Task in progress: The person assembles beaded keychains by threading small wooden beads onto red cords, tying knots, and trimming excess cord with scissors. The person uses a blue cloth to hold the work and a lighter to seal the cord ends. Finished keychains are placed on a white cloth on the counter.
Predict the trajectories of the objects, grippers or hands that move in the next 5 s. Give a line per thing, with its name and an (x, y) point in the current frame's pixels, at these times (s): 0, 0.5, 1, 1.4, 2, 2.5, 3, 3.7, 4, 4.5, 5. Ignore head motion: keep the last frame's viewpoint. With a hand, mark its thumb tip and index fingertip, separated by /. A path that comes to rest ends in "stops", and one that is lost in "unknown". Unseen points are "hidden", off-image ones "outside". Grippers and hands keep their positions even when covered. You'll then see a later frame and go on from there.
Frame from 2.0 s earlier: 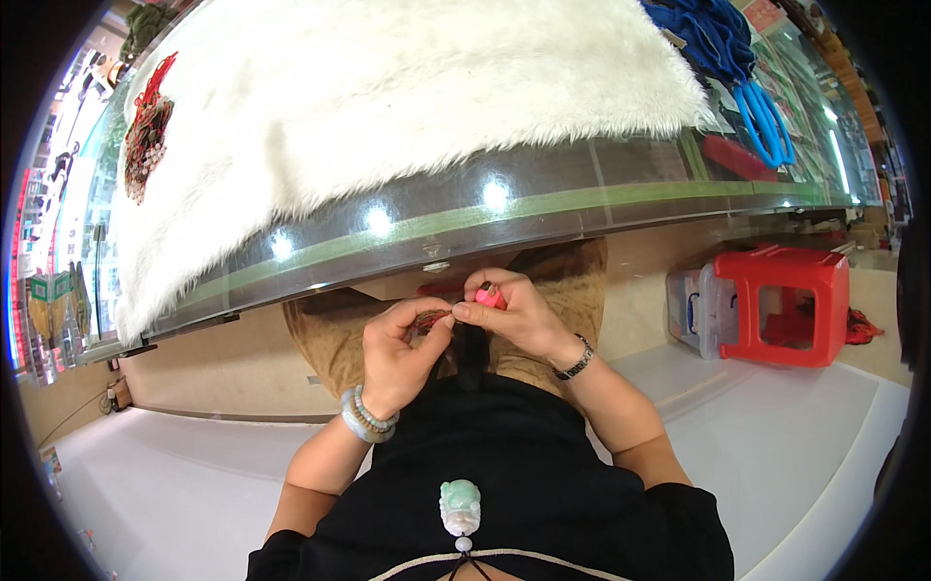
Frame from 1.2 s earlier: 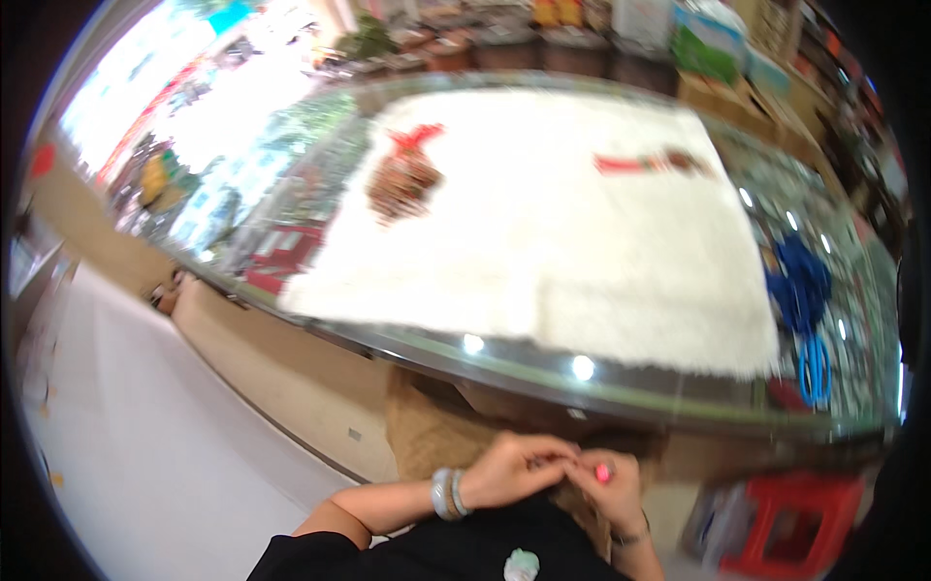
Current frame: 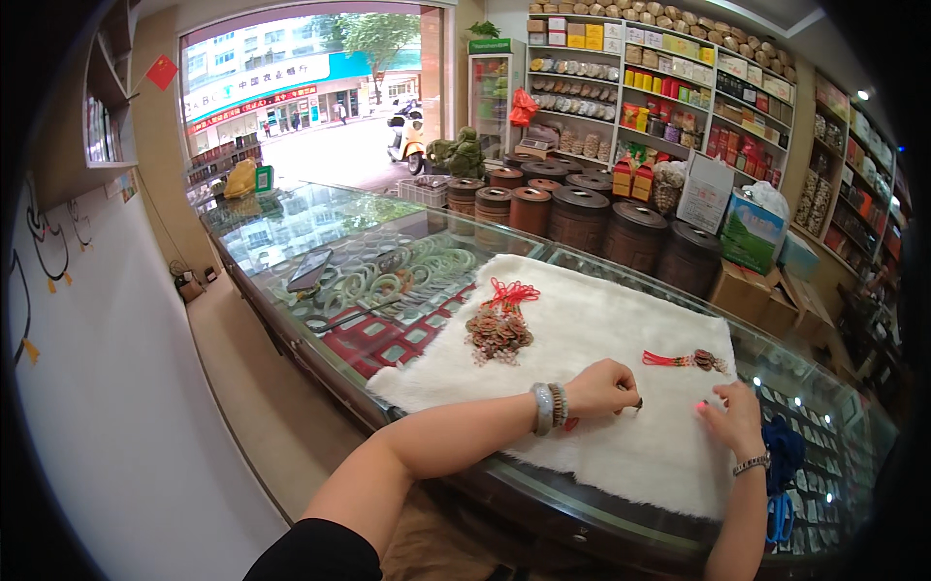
left hand: (636, 398)/(629, 401) (629, 403)/(623, 406) (622, 404)/(616, 408) (624, 406)/(618, 409) (624, 406)/(618, 409) (623, 406)/(617, 410) (621, 407)/(619, 396) (651, 442)/(633, 415) (641, 455)/(631, 423) (626, 439)/(629, 409) (633, 425)/(631, 418)

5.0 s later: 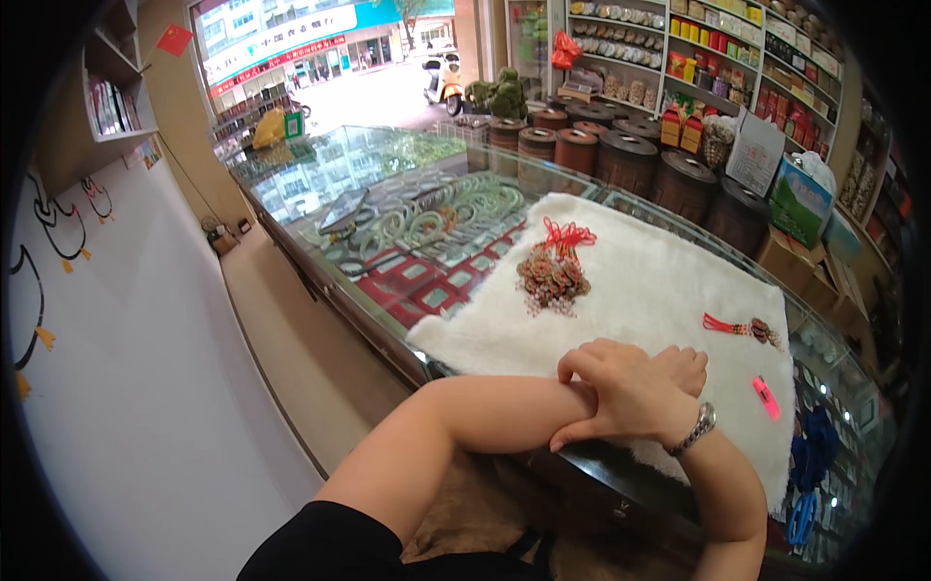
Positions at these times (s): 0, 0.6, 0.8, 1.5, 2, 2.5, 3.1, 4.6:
left hand: (683, 392)/(682, 384) (670, 385)/(674, 378) (672, 394)/(680, 376) outside outside outside (760, 507)/(799, 482) (768, 580)/(771, 573)
right hand: (555, 446)/(573, 382) (545, 448)/(569, 399) (552, 442)/(567, 388) (564, 550)/(576, 482) (562, 553)/(601, 487) (562, 556)/(603, 492) (615, 414)/(599, 329) (616, 433)/(575, 382)

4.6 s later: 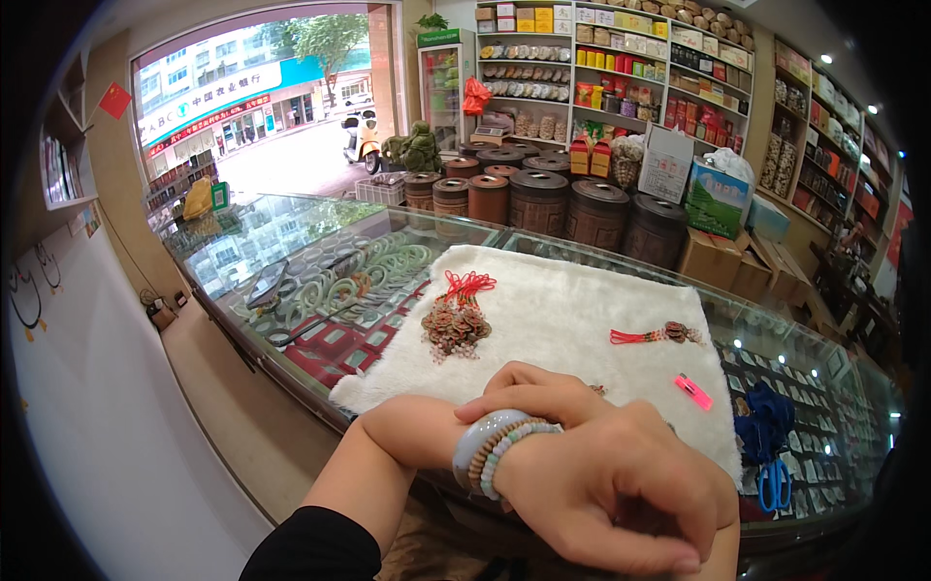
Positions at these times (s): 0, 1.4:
left hand: (687, 564)/(694, 556) outside
right hand: (513, 453)/(460, 414) (511, 485)/(485, 447)

